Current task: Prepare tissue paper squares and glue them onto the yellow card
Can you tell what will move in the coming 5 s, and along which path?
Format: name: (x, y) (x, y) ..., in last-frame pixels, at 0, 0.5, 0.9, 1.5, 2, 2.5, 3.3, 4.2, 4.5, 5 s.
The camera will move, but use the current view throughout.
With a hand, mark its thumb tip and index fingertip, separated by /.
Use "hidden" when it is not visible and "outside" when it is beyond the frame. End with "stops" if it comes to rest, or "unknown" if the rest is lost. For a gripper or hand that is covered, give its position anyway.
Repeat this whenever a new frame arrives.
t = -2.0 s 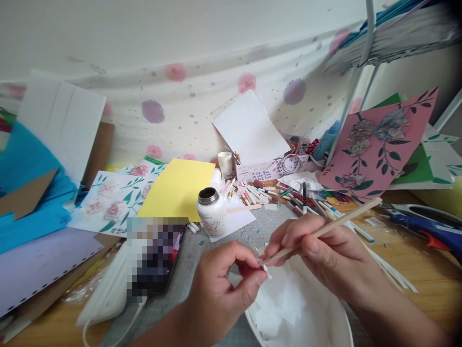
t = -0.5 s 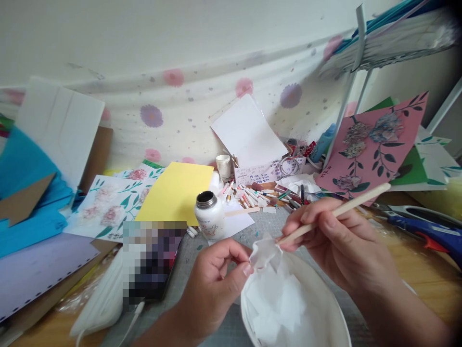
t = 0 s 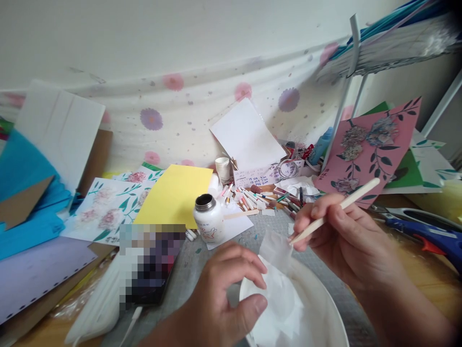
long wooden stick: (334, 212) (346, 231) (337, 290) (365, 246) (330, 254) (325, 246) (335, 246) (336, 239) stops
small stack of white tissue squares: (276, 251) (277, 275) (285, 295) (299, 287) (251, 269) (253, 275) (254, 270) (250, 266) stops
left hand: (260, 293)/(264, 295) (257, 271)/(259, 269) (263, 289)/(274, 290) (252, 276)/(265, 264) (259, 270)/(252, 274) (259, 272)/(255, 271) (256, 271)/(251, 270) (253, 266)/(246, 271) stops
right hand: (330, 209)/(323, 219) (330, 248)/(313, 258) (314, 323)/(308, 335) (343, 272)/(325, 290) (307, 273)/(287, 275) (300, 261)/(279, 263) (304, 268)/(300, 259) (301, 258)/(296, 260) (298, 260)/(295, 261) (299, 259)/(292, 260)

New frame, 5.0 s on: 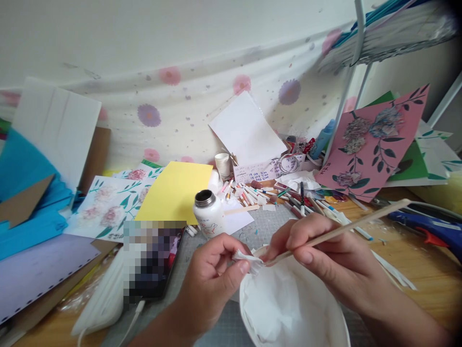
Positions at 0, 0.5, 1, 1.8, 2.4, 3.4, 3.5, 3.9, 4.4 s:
long wooden stick: (336, 232) (337, 232) (336, 232) (336, 232) (333, 240) (344, 206) (352, 201) (346, 209) (330, 231)
small stack of white tissue squares: (250, 260) (251, 262) (251, 261) (252, 262) (257, 266) (277, 247) (283, 243) (278, 255) (252, 264)
white tissue square: hidden hidden hidden hidden hidden (257, 259) (257, 261) (283, 312) (283, 312)
left hand: (252, 261)/(246, 265) (253, 262)/(247, 266) (251, 262)/(247, 265) (252, 263)/(247, 266) (260, 287)/(253, 273) (244, 261)/(239, 269) (245, 264)/(241, 272) (262, 287)/(266, 292) (262, 278)/(245, 234)
right hand: (298, 253)/(291, 253) (302, 252)/(294, 254) (300, 254)/(292, 255) (301, 255)/(293, 257) (290, 262)/(284, 266) (320, 220)/(320, 222) (333, 213)/(332, 215) (325, 222)/(324, 226) (296, 256)/(291, 258)

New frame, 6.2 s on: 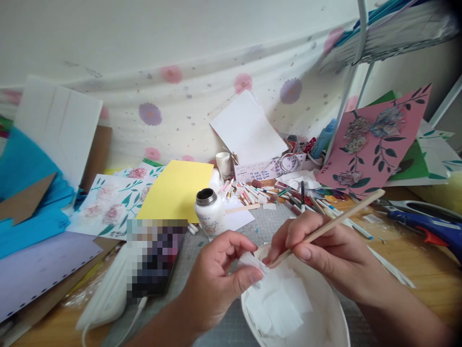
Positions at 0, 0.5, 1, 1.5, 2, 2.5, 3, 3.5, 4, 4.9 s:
long wooden stick: (326, 227) (327, 229) (328, 228) (327, 230) (327, 238) (324, 238) (348, 202) (329, 218) (315, 229) (316, 230)
small stack of white tissue squares: (253, 263) (255, 263) (255, 264) (255, 264) (257, 261) (258, 256) (283, 242) (273, 260) (263, 266) (263, 267)
white tissue square: hidden hidden hidden hidden hidden hidden (258, 256) (289, 322) stops
left hand: (266, 270)/(253, 255) (265, 271)/(253, 255) (266, 272)/(253, 255) (268, 271)/(254, 255) (266, 279)/(257, 278) (249, 262)/(251, 271) (244, 259)/(240, 266) (263, 280)/(266, 286) (260, 274)/(258, 279) (255, 268)/(257, 280)
right hand: (300, 251)/(294, 254) (300, 253)/(294, 256) (299, 253)/(294, 256) (297, 253)/(290, 258) (282, 259)/(277, 267) (281, 260)/(275, 269) (330, 217)/(326, 218) (310, 239)/(305, 242) (289, 250)/(286, 257) (291, 250)/(288, 257)

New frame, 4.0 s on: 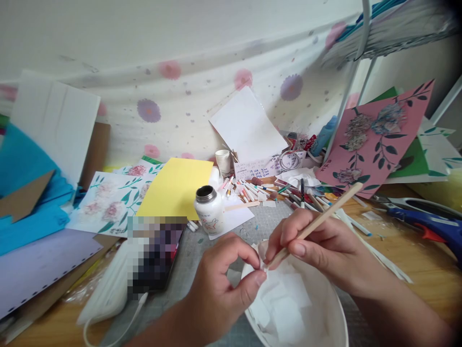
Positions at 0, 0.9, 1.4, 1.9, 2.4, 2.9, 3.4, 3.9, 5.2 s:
long wooden stick: (315, 226) (316, 226) (317, 228) (315, 229) (317, 231) (331, 213) (358, 205) (317, 225) (318, 223)
small stack of white tissue squares: (263, 262) (263, 263) (262, 264) (261, 265) (260, 257) (272, 249) (303, 248) (268, 261) (263, 266)
white tissue square: hidden hidden hidden hidden hidden (259, 256) (271, 282) hidden hidden
left hand: (260, 270)/(257, 275) (254, 264)/(256, 276) (254, 266)/(256, 278) (252, 263)/(254, 276) (262, 278)/(254, 274) (247, 256)/(244, 266) (249, 259)/(249, 268) (271, 281)/(261, 278) (259, 273)/(255, 286)
right hand: (289, 246)/(285, 253) (290, 246)/(288, 253) (290, 250)/(285, 254) (289, 254)/(281, 263) (286, 254)/(277, 263) (308, 234)/(301, 236) (351, 217)/(349, 219) (298, 245)/(292, 249) (300, 241)/(295, 245)

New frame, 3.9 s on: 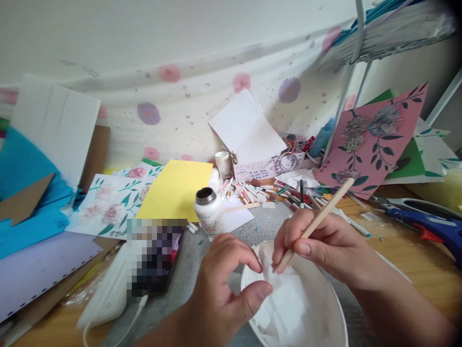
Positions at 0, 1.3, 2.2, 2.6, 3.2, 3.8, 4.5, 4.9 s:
long wooden stick: (315, 226) (316, 224) (323, 225) (326, 227) (325, 229) (322, 231) stops
small stack of white tissue squares: (268, 262) (263, 267) (262, 266) (263, 267) (261, 270) stops
left hand: (271, 282)/(261, 279) (259, 274)/(255, 287) (266, 266)/(258, 275) (267, 269)/(259, 279) (268, 273)/(260, 279) (259, 273)/(252, 281) stops
right hand: (297, 245)/(291, 249) (299, 242)/(294, 245) (304, 247)/(298, 247) (302, 251)/(295, 251) (300, 253)/(290, 253) (297, 255)/(288, 257) (296, 252)/(289, 258) (297, 258)/(289, 263)

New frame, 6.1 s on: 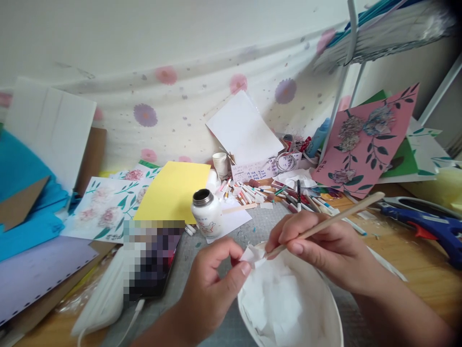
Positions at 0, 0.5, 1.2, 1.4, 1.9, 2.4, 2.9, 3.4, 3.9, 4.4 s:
long wooden stick: (324, 226) (319, 239) (323, 224) (322, 224) (324, 226) (336, 212) (331, 210) (313, 232) stops
small stack of white tissue squares: (253, 255) (251, 260) (252, 253) (253, 254) (253, 256) (266, 250) (271, 255) (256, 261) stops
white tissue square: hidden hidden hidden hidden hidden (253, 258) (282, 297) stops
left hand: (247, 262)/(242, 278) (251, 260)/(243, 273) (244, 255)/(238, 273) (244, 255)/(238, 272) (245, 258)/(241, 270) (244, 256)/(238, 271) (286, 313)/(269, 294) (256, 267)/(252, 281) (251, 258)/(253, 280) (252, 261)/(252, 279)
right hand: (287, 248)/(277, 256) (277, 260)/(269, 266) (288, 242)/(275, 249) (287, 244)/(275, 249) (288, 248)/(280, 256) (299, 231)/(291, 231) (302, 230)/(299, 233) (278, 255)/(272, 263) stops

